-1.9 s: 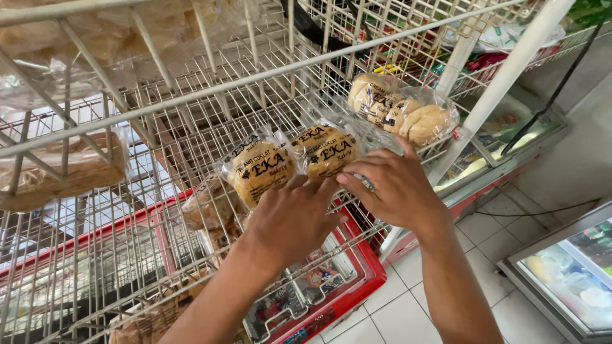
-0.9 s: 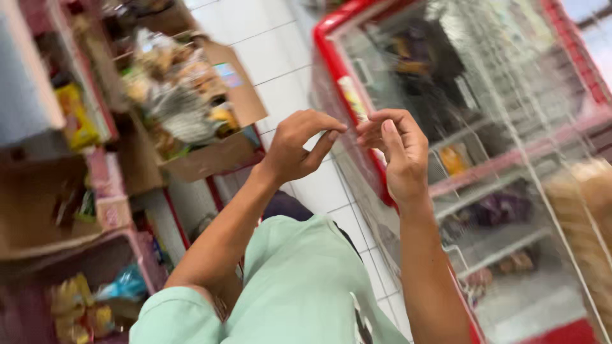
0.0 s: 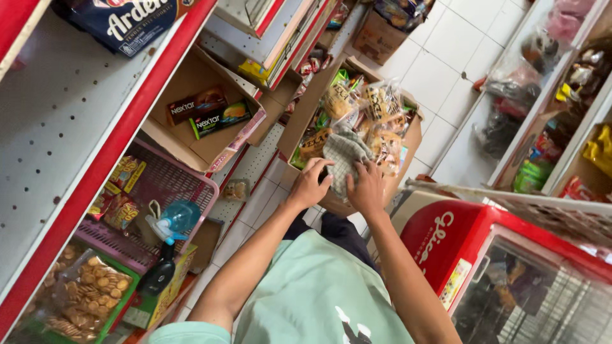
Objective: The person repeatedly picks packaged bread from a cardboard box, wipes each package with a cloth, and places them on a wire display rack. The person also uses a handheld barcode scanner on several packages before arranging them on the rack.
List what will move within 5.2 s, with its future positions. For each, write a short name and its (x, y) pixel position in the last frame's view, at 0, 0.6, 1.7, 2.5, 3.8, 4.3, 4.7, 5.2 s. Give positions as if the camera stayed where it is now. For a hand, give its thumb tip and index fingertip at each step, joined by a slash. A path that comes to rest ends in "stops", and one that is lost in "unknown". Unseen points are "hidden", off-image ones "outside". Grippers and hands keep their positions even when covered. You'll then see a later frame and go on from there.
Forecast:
green checkered cloth: (346, 153) (364, 144) (319, 155) (405, 133) (260, 234) (237, 277) (249, 265) (223, 286)
wrapped oblong EKA bun: (339, 100) (339, 98) (290, 180) (360, 156) (300, 275) (269, 332) (263, 310) (276, 305)
wrapped EKA pisang coklat bun: (382, 100) (382, 100) (382, 100) (382, 100) (272, 252) (228, 312) (218, 289) (220, 312)
left hand: (330, 177)/(332, 163) (341, 123)/(337, 96) (263, 183)/(266, 183) (362, 121)/(363, 121) (275, 262)/(267, 254) (225, 334)/(223, 322) (214, 317)/(210, 299) (224, 339)/(217, 306)
right hand: (348, 176)/(354, 162) (370, 148)/(375, 122) (323, 163)/(329, 151) (396, 104)/(405, 103) (270, 246)/(248, 245) (232, 281)/(225, 275) (246, 273)/(242, 269) (234, 293)/(227, 296)

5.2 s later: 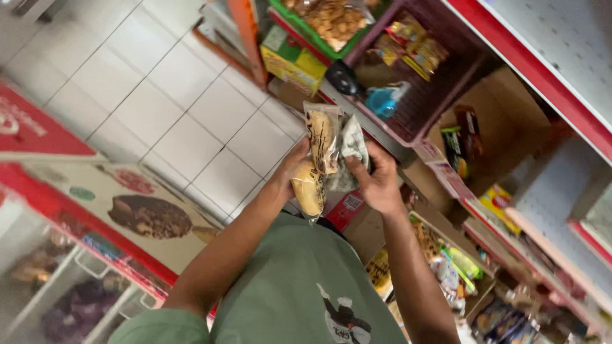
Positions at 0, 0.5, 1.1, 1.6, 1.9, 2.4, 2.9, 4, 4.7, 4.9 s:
green checkered cloth: (352, 148) (186, 170) outside outside outside outside outside outside outside outside
wrapped oblong EKA bun: (308, 189) (165, 234) outside outside outside outside outside outside hidden hidden
wrapped EKA pisang coklat bun: (323, 139) (138, 187) outside hidden hidden outside outside hidden hidden hidden
left hand: (305, 141)/(324, 135) (145, 196)/(144, 189) outside outside unknown
right hand: (350, 160)/(346, 151) (169, 170)/(153, 142) outside outside unknown

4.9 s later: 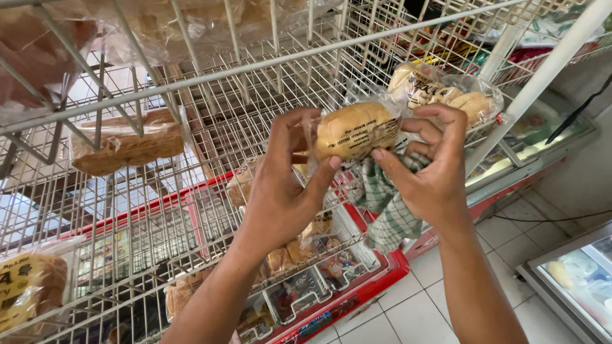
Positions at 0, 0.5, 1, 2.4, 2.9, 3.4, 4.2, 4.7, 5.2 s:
green checkered cloth: (390, 201) (377, 201) (385, 213) (381, 282) outside outside outside outside outside
wrapped oblong EKA bun: (356, 131) (336, 135) (322, 154) (315, 170) stops
left hand: (337, 158)/(316, 112) (335, 153)/(318, 110) (322, 175)/(308, 171) (385, 306)/(379, 252) outside outside outside outside outside
right hand: (375, 155)/(415, 109) (351, 142)/(372, 112) (350, 150)/(368, 147) (405, 248)/(412, 243) outside outside outside outside outside

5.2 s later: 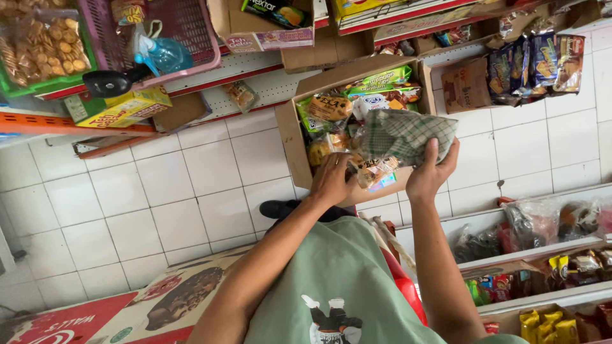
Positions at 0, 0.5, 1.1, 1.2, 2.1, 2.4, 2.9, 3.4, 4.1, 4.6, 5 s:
green checkered cloth: (406, 136) (423, 154) (338, 157) (330, 154) (270, 203) (210, 184) outside outside outside outside outside
EKA sisir mini bread pack: (373, 170) (371, 155) (315, 154) (307, 149) (221, 174) (167, 216) outside outside outside outside outside
left hand: (356, 175)/(351, 151) (369, 175)/(354, 157) (324, 189)/(319, 158) (317, 192)/(311, 161) (204, 196)/(219, 179) (164, 241)/(153, 223) outside outside outside outside outside
right hand: (434, 141)/(435, 133) (449, 165)/(452, 157) (321, 209)/(312, 183) (321, 193)/(311, 169) (270, 208)/(268, 195) (210, 185)/(209, 169) outside outside outside outside outside

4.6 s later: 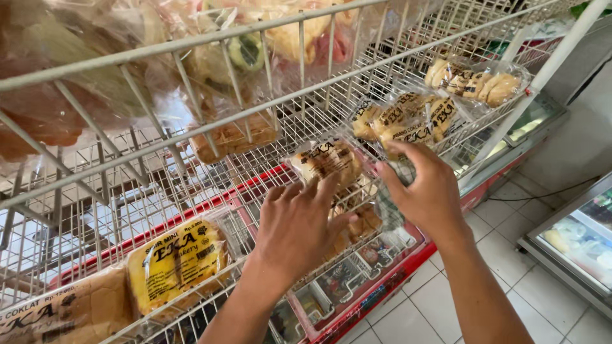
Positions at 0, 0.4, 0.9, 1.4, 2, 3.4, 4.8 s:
green checkered cloth: (392, 196) (395, 234) (464, 301) outside outside outside outside
left hand: (354, 214)/(336, 166) (370, 221)/(352, 177) (452, 317)/(464, 258) outside outside outside outside
right hand: (378, 163)/(387, 144) (359, 187)/(362, 166) (480, 287)/(486, 275) outside outside outside outside

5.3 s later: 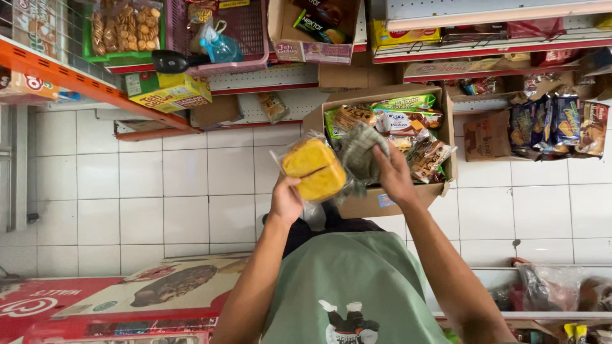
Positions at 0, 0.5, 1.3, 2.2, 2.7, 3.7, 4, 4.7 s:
green checkered cloth: (361, 153) (338, 169) (340, 147) (327, 145) stops
yellow EKA bread pack: (314, 169) (294, 166) (290, 166) (166, 106) (147, 100) (187, 73) (224, 70) (279, 99)
black handheld barcode scanner: (170, 61) (170, 61) (170, 61) (170, 61) (165, 59) (234, 89) (260, 102) (343, 116)
left hand: (295, 176)/(302, 152) (298, 156)/(316, 151) (270, 144)/(290, 140) (163, 112)/(150, 106) (142, 103)/(132, 103) (182, 85)/(175, 65) (220, 84)/(210, 59) (274, 109)/(267, 87)
right hand: (374, 147)/(364, 141) (329, 198)/(315, 185) (324, 166)/(325, 160) (207, 91)/(213, 83) (174, 77)/(170, 42) (219, 107)/(227, 108) (246, 119)/(254, 115) (325, 123)/(329, 129)

